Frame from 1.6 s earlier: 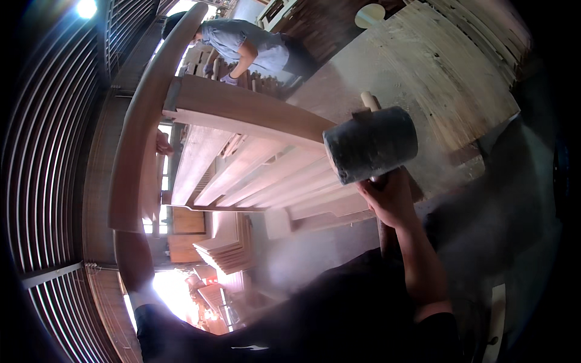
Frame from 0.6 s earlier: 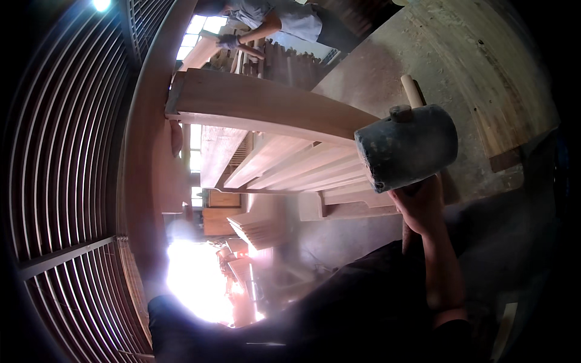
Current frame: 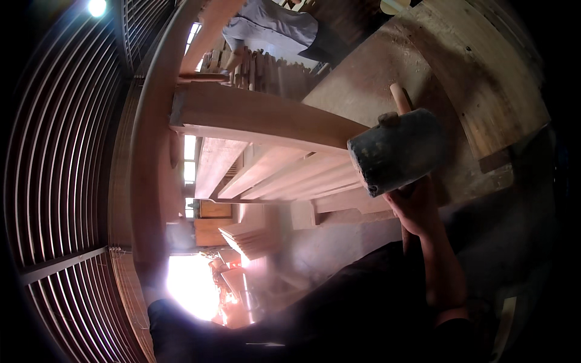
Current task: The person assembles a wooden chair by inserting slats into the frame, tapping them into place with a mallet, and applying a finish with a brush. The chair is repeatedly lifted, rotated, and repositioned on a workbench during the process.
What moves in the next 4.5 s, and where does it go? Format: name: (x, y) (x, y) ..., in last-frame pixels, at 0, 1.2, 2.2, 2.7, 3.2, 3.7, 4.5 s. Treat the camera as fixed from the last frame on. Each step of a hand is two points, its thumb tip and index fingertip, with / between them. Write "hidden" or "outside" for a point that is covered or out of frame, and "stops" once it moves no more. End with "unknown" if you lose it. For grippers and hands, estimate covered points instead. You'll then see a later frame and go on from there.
rubber mallet with wooden handle: (399, 155) (396, 155) outside hidden hidden outside (125, 163)
slatted wooden chair frame: (259, 154) (256, 158) (243, 168) (242, 175) (244, 180) (242, 195) (251, 179)
left hand: (148, 134)/(166, 134) (154, 122)/(173, 124) (169, 101)/(192, 120) (176, 98)/(202, 109) (184, 107)/(202, 115) (158, 129)/(167, 121) (196, 188)/(199, 170)

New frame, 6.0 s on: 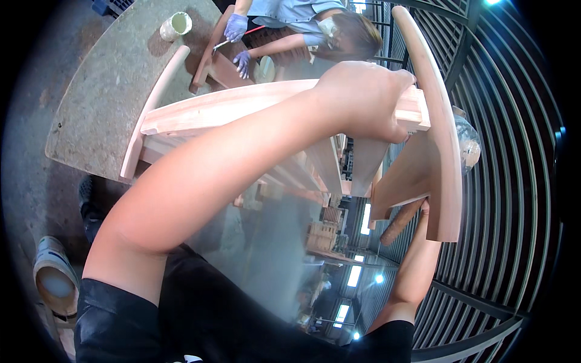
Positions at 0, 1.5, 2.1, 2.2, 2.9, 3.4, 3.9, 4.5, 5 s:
rubber mallet with wooden handle: (465, 145) (517, 175) (469, 144) (504, 167) (486, 154) (454, 118) (499, 140) (341, 253) (277, 217)
slatted wooden chair frame: (309, 154) (311, 139) (312, 138) (307, 139) (299, 136) (297, 138) (300, 141) (281, 141) (287, 149)
left hand: (397, 134)/(397, 85) (432, 62)/(424, 59) (431, 60)/(423, 58) (430, 60)/(422, 59) (425, 59)/(417, 58) (424, 60)/(417, 58) (425, 56)/(416, 56) (413, 35)/(404, 42) outside
right hand: (436, 156)/(435, 144) (495, 174)/(496, 175) (459, 162)/(463, 160) (481, 173)/(483, 173) (467, 166)/(468, 168) (441, 144)/(443, 140) (476, 153)/(475, 152) (305, 250)/(321, 237) (252, 214)/(253, 217)

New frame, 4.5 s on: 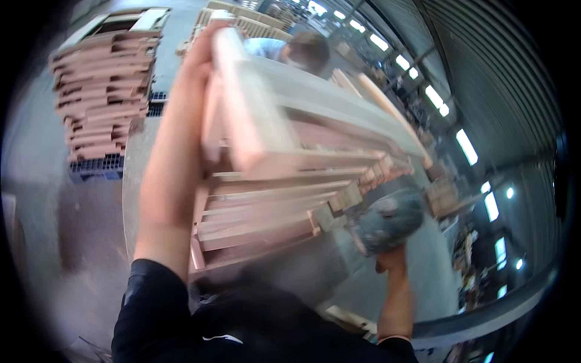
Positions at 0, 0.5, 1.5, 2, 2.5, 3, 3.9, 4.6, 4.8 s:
rubber mallet with wooden handle: (389, 223) (351, 222) (353, 192) (353, 192) (353, 192) hidden hidden hidden hidden
slatted wooden chair frame: (281, 168) (293, 169) (293, 169) (290, 157) (300, 190) outside outside outside outside
left hand: (228, 22)/(239, 29) (89, 182)/(94, 184) (325, 215)/(312, 189) (312, 137)/(299, 109) (344, 168)/(333, 153) unknown
right hand: (368, 240)/(375, 218) (335, 234)/(336, 235) (293, 226)/(287, 227) (259, 211)/(249, 211) (282, 224)/(274, 219) (310, 306)/(292, 321) unknown

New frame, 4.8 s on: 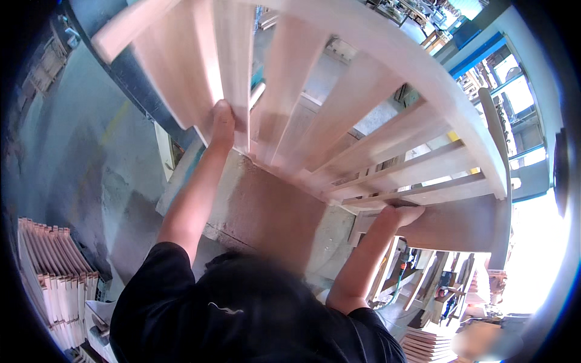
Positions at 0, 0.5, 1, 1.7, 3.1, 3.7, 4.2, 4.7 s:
slatted wooden chair frame: (327, 113) (309, 127) (334, 162) (356, 190) (342, 193) stops
left hand: (229, 102)/(224, 103) (264, 118)/(245, 105) (259, 113)/(240, 106) (245, 111)/(235, 108) stops
right hand: (427, 203)/(422, 193) (414, 224)/(411, 220) (425, 224)/(429, 222) (416, 220)/(414, 218) stops

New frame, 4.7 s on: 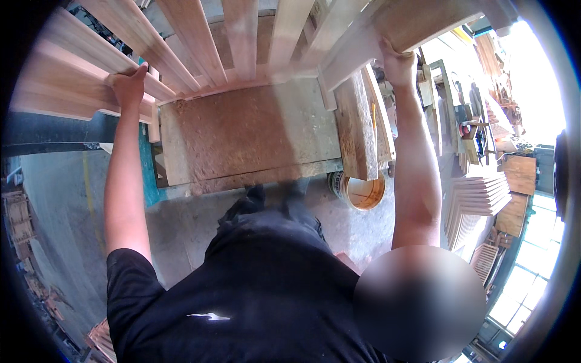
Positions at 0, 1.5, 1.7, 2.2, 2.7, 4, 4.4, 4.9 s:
slatted wooden chair frame: (243, 44) (238, 45) (220, 52) (221, 57) (240, 53) (235, 37) (225, 34) (235, 30)
right hand: (379, 37)/(379, 41) (383, 46)/(383, 49) (390, 52)/(389, 53) (394, 54)/(390, 51) (384, 44)/(382, 44) (398, 47)/(398, 46) stops

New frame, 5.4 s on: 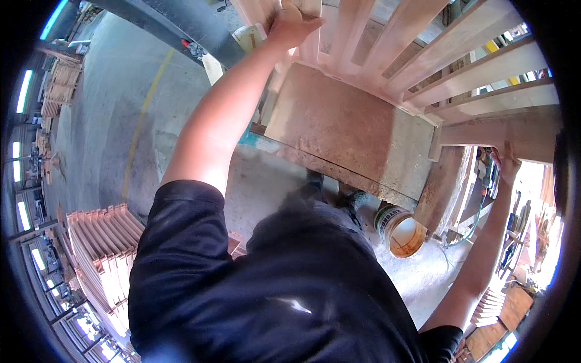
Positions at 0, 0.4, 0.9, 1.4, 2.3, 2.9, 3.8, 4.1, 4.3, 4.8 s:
slatted wooden chair frame: (413, 54) (389, 56) (366, 33) (372, 43) (384, 58) (395, 57) (391, 18) (386, 1) outside (392, 9)
left hand: (326, 22)/(298, 10) (317, 25)/(299, 23) (301, 13)/(287, 13) (311, 16)/(295, 21) (319, 19)/(303, 14) (317, 19)/(296, 15) (318, 45)/(294, 37) (373, 93)/(373, 95) (396, 84)/(398, 85) (389, 75)/(399, 76)
right hand: (506, 141)/(503, 141) (483, 175)/(484, 169) (445, 200)/(446, 204) stops

